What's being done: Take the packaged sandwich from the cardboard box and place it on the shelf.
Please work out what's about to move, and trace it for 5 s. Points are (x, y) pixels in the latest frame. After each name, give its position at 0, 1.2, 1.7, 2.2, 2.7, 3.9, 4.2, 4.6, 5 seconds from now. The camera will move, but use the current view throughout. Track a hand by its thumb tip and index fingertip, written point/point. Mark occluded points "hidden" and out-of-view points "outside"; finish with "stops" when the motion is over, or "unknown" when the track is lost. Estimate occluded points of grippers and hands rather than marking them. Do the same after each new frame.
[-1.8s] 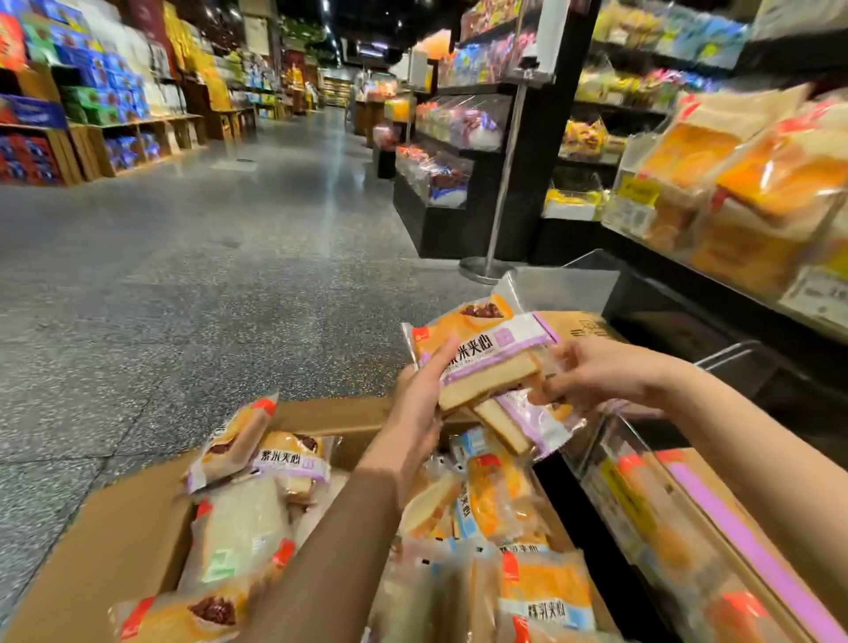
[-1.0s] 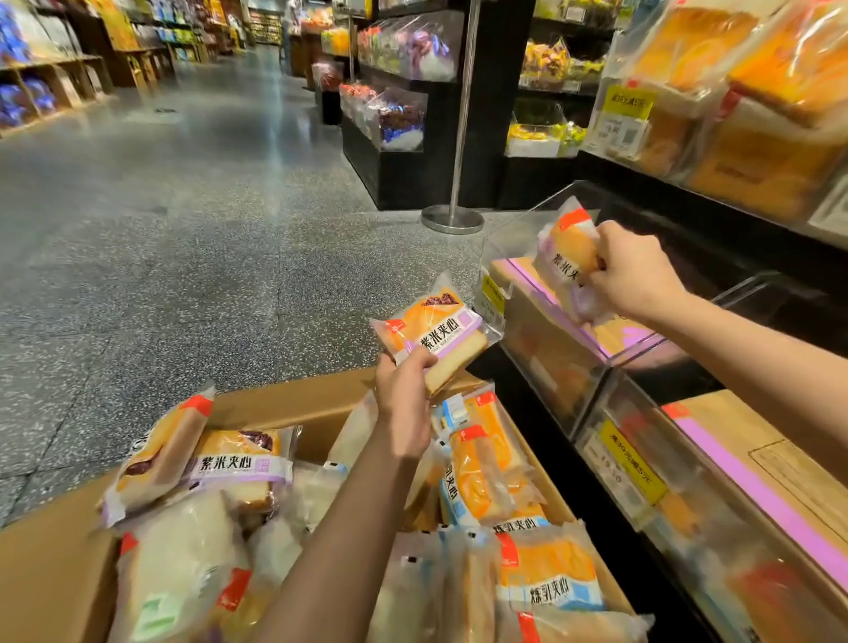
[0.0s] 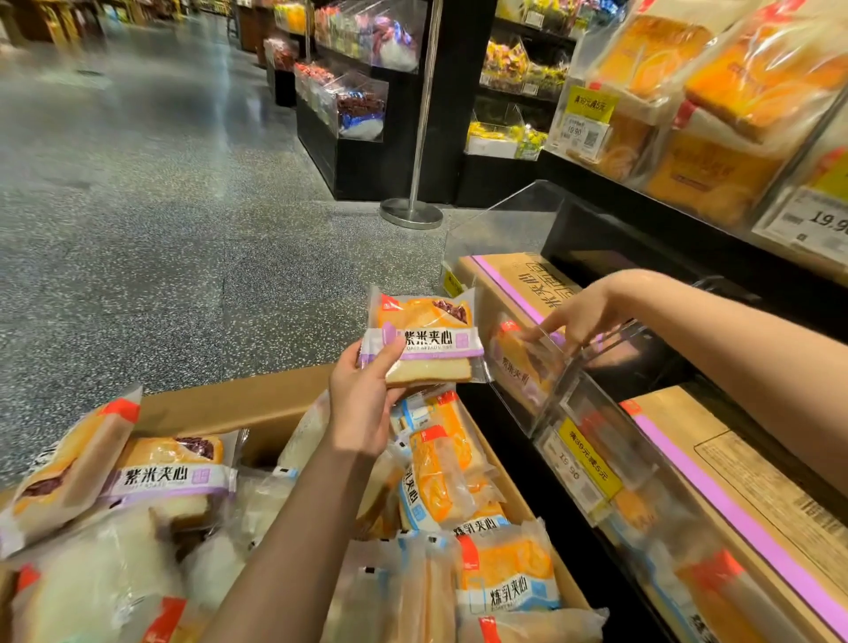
purple-label packaged sandwich: (424, 338) (484, 271) (472, 303) stops
purple-label packaged sandwich: hidden hidden hidden hidden outside outside outside (210, 379) (392, 295)
purple-label packaged sandwich: hidden hidden hidden hidden hidden outside outside (389, 429) (562, 261)
left hand: (404, 341)/(400, 329) (379, 349)/(371, 331) (387, 352)/(382, 334) (370, 387)/(379, 375) (116, 516)/(131, 500) outside outside (197, 371)/(183, 377) (370, 330)/(364, 299)
right hand: (564, 370)/(529, 350) (489, 264)/(498, 267) (484, 238)/(476, 285) (432, 307)/(421, 315) (198, 639)/(216, 575) outside (146, 623)/(172, 561) (397, 412)/(407, 383) (568, 248)/(587, 241)

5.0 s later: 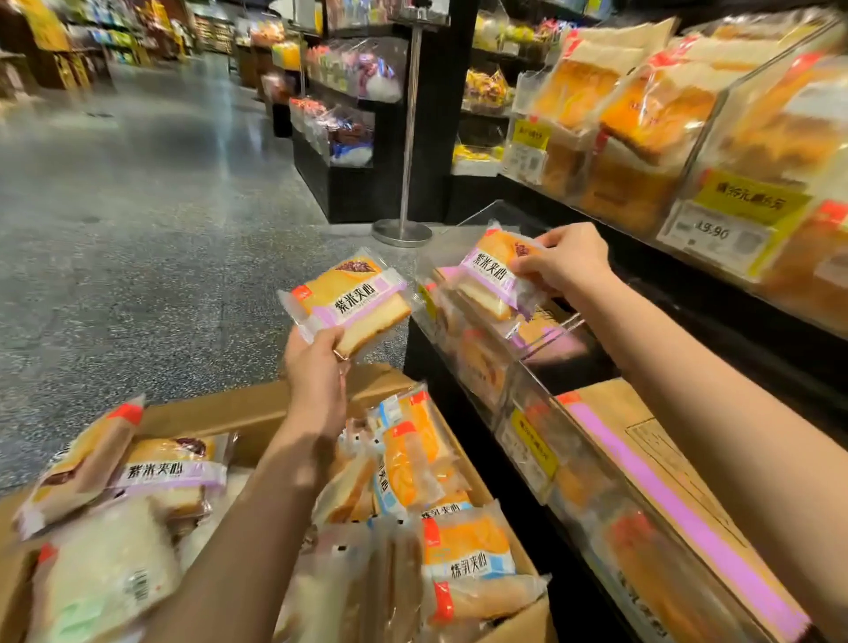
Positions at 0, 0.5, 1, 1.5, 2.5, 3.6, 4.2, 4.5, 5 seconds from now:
purple-label packaged sandwich: (350, 304) (377, 300) (389, 311) (471, 278) (541, 313) stops
purple-label packaged sandwich: (497, 270) (510, 285) (496, 265) (497, 268) (497, 276) (497, 276) (497, 276) (497, 276) hidden
purple-label packaged sandwich: hidden hidden hidden hidden hidden outside (77, 477) (234, 357) (381, 276)
purple-label packaged sandwich: hidden hidden hidden hidden hidden outside (225, 608) (379, 438) (507, 271)
left hand: (338, 335)/(333, 310) (365, 328)/(362, 305) (372, 337)/(373, 318) (398, 319)/(401, 300) (263, 390)/(278, 381) (7, 637)/(8, 585) (88, 468)/(75, 460) (237, 388)/(229, 371) (375, 305)/(367, 288)
right hand: (505, 259)/(522, 253) (490, 320)/(489, 315) (488, 264)/(474, 257) (473, 316)/(459, 241) (358, 364)/(345, 362) (147, 512)/(138, 522) (275, 564)/(290, 545) (403, 430)/(419, 416) (526, 280)/(531, 267)

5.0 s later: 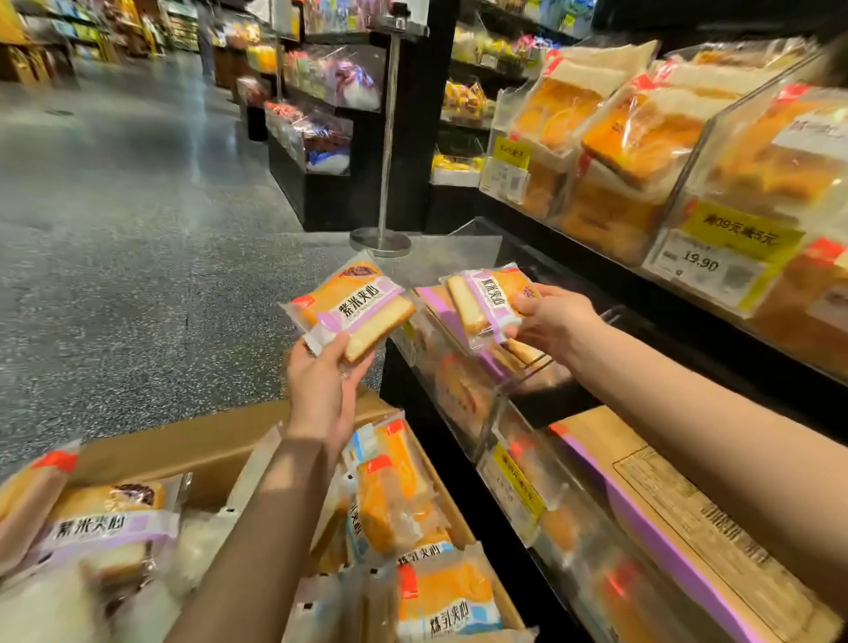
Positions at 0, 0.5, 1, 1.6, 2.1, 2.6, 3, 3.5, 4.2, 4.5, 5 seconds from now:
purple-label packaged sandwich: (351, 308) (382, 311) (392, 325) (390, 323) (413, 321) (446, 317) (529, 331) (538, 330) stops
purple-label packaged sandwich: (488, 301) (486, 287) (476, 276) (475, 280) (487, 282) stops
purple-label packaged sandwich: (32, 501) (32, 501) (32, 501) (32, 501) (32, 501) (32, 501) (32, 501) (32, 501) (32, 501) outside outside
left hand: (346, 335)/(338, 316) (369, 339)/(359, 320) (379, 351)/(369, 337) (378, 348)/(366, 333) (392, 340)/(379, 320) (405, 339)/(414, 325) (408, 355)/(409, 338) (354, 372)/(366, 359) outside outside outside
right hand: (507, 308)/(513, 293) (503, 279)/(513, 287) (481, 302)/(473, 260) (466, 332)/(485, 252) (487, 304)/(514, 294) (459, 354)/(430, 289) (527, 350)/(543, 331) (450, 286)/(458, 294) (93, 520)/(81, 527) outside/(58, 511) outside

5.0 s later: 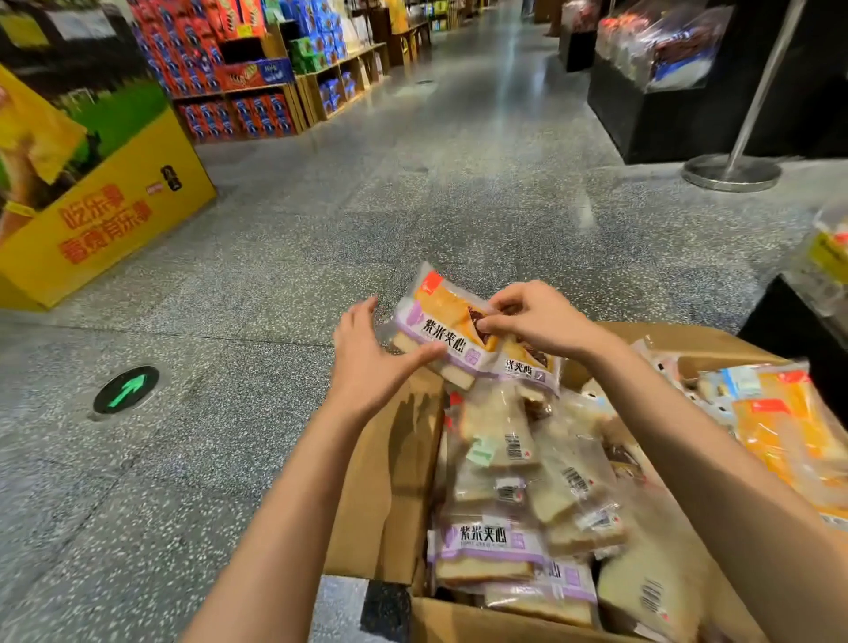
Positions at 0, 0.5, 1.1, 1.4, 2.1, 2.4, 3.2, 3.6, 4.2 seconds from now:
purple-label packaged sandwich: (448, 325) (390, 368) (414, 357) (504, 332) (756, 283) (809, 270) (782, 277) outside outside
purple-label packaged sandwich: (497, 426) (494, 427) (549, 396) (622, 347) outside outside outside outside outside
left hand: (443, 345)/(375, 292) (403, 369)/(366, 358) (425, 347)/(385, 332) (526, 306)/(485, 317) (799, 279)/(747, 277) (800, 274)/(766, 270) (762, 288)/(749, 275) outside/(837, 278) (789, 276)/(805, 289)
right hand: (475, 326)/(481, 331) (470, 434)/(463, 380) (571, 396)/(558, 398) (670, 344)/(662, 347) outside outside outside outside/(832, 214) outside

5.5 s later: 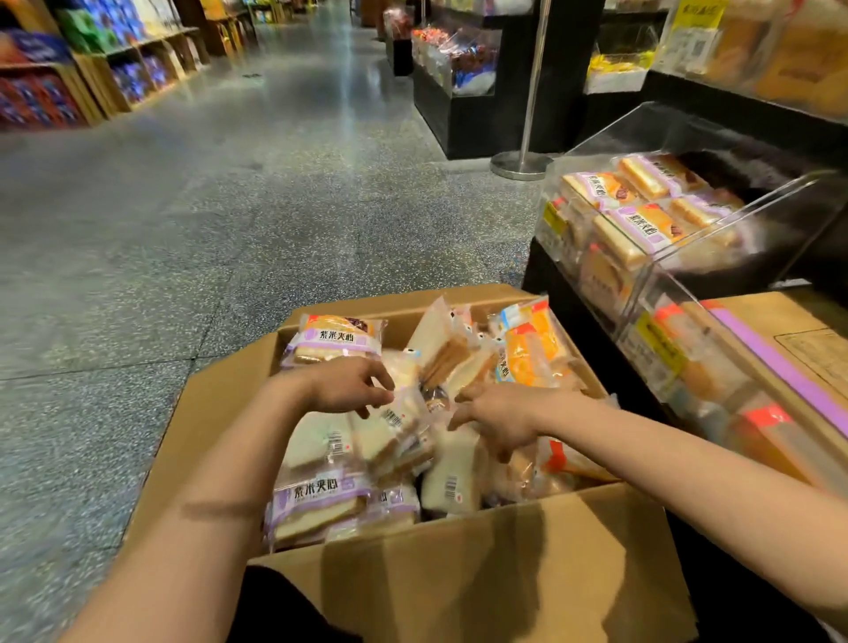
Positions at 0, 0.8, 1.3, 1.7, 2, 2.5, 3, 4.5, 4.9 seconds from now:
blue-label packaged sandwich: hidden (446, 392) (392, 340) (378, 349) (383, 347) (419, 344) (490, 368) (459, 376) (459, 376)
purple-label packaged sandwich: (391, 424) (391, 424) (391, 424) (391, 424) (391, 424) (391, 424) (398, 428) (314, 357) (339, 344)
purple-label packaged sandwich: hidden hidden hidden hidden hidden hidden hidden (390, 434) (440, 337)
left hand: (393, 397)/(394, 392) (404, 330)/(441, 346) (385, 328)/(382, 321) (370, 333)/(363, 331) (367, 326)/(358, 323) (397, 322)/(402, 327) (398, 440)/(413, 415) (277, 350)/(299, 343) (310, 335)/(313, 338)
right hand: (494, 449)/(449, 421) (463, 339)/(483, 361) (487, 370)/(497, 380) (474, 407)/(494, 393) (484, 404)/(500, 388) (434, 335)/(440, 342) (524, 345)/(530, 316) (407, 432)/(420, 410) (450, 322)/(447, 305)

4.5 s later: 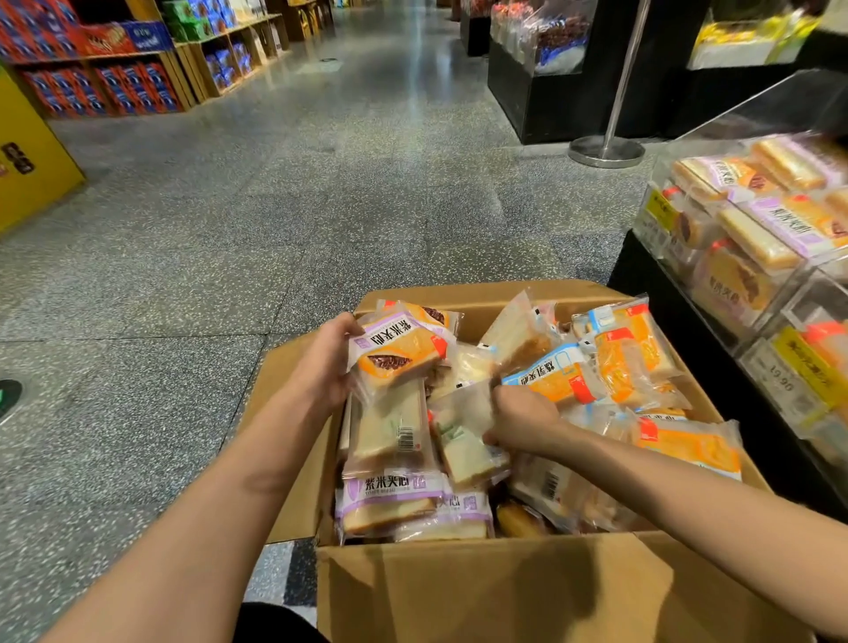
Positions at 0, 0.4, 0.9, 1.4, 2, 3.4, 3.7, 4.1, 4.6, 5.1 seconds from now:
purple-label packaged sandwich: (398, 346) (423, 333) (490, 252) (555, 244) (658, 214) (678, 188) (759, 144) (813, 164) outside outside
purple-label packaged sandwich: (468, 434) (537, 338) (526, 256) (604, 256) (775, 139) (830, 118) stops
left hand: (361, 336)/(382, 330) (392, 323)/(395, 325) (522, 279)/(539, 285) (592, 242)/(581, 247) (626, 224)/(645, 208) (610, 187)/(653, 195) (649, 207)/(695, 196) (731, 251)/(751, 236) (733, 266)/(760, 244) (696, 307)/(711, 302)
right hand: (483, 432)/(496, 410) (546, 320)/(545, 301) (544, 313)/(536, 308) (613, 330)/(616, 215) (767, 169)/(795, 143) (636, 227)/(658, 171) (726, 183)/(726, 155) outside/(835, 109) (844, 181)/outside (791, 156)/(805, 130)

